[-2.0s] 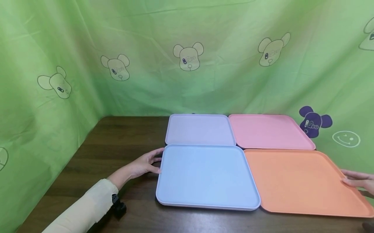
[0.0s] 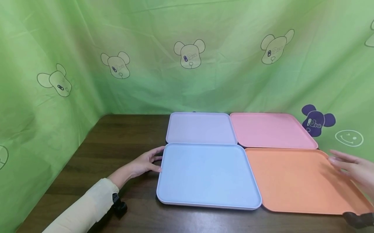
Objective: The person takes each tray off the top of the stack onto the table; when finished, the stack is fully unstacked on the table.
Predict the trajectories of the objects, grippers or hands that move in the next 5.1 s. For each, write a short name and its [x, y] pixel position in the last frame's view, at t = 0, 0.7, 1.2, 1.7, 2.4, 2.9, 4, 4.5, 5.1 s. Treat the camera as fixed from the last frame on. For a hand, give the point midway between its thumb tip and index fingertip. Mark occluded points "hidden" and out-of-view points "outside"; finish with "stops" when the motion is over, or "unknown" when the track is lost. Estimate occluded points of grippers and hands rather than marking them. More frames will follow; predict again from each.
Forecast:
blue tray: [207, 174] [207, 174] [207, 174] [207, 174] [207, 174] [207, 174] [198, 171] [196, 169] [191, 168]

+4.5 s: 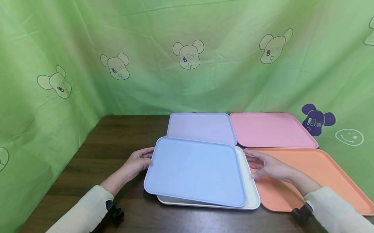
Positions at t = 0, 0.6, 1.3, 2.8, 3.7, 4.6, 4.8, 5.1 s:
blue tray: [196, 170] [191, 168] [180, 159] [122, 139] [125, 141] [129, 143] stops
left hand: [164, 155] [161, 152] [150, 147] [97, 134] [101, 137] [105, 143] [106, 143] [109, 145]

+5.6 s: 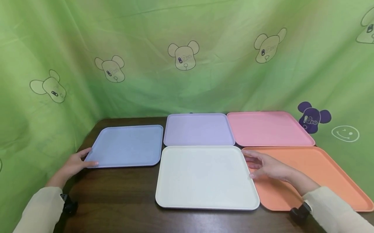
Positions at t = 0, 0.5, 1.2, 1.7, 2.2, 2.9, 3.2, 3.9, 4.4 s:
blue tray: [127, 146] [127, 145] [129, 140] [132, 135] stops
left hand: [105, 156] [105, 158] [108, 153] [113, 149] [115, 149] [114, 147] [111, 143] [142, 145] [163, 154]

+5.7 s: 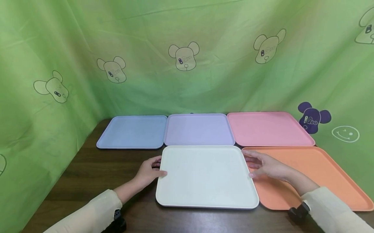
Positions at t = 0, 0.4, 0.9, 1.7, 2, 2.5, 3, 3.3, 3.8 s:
white tray: [205, 175] [205, 175] [205, 174] [201, 172] [198, 172] [187, 170] [174, 166] [162, 164] [141, 163]
left hand: [175, 164] [174, 165] [172, 163] [170, 157] [168, 156] [157, 154] [144, 152] [133, 151] [113, 150]

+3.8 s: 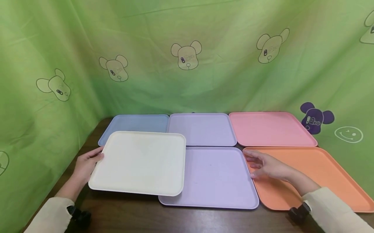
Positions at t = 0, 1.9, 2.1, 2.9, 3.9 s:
white tray: [143, 162] hidden hidden [119, 176] [119, 176]

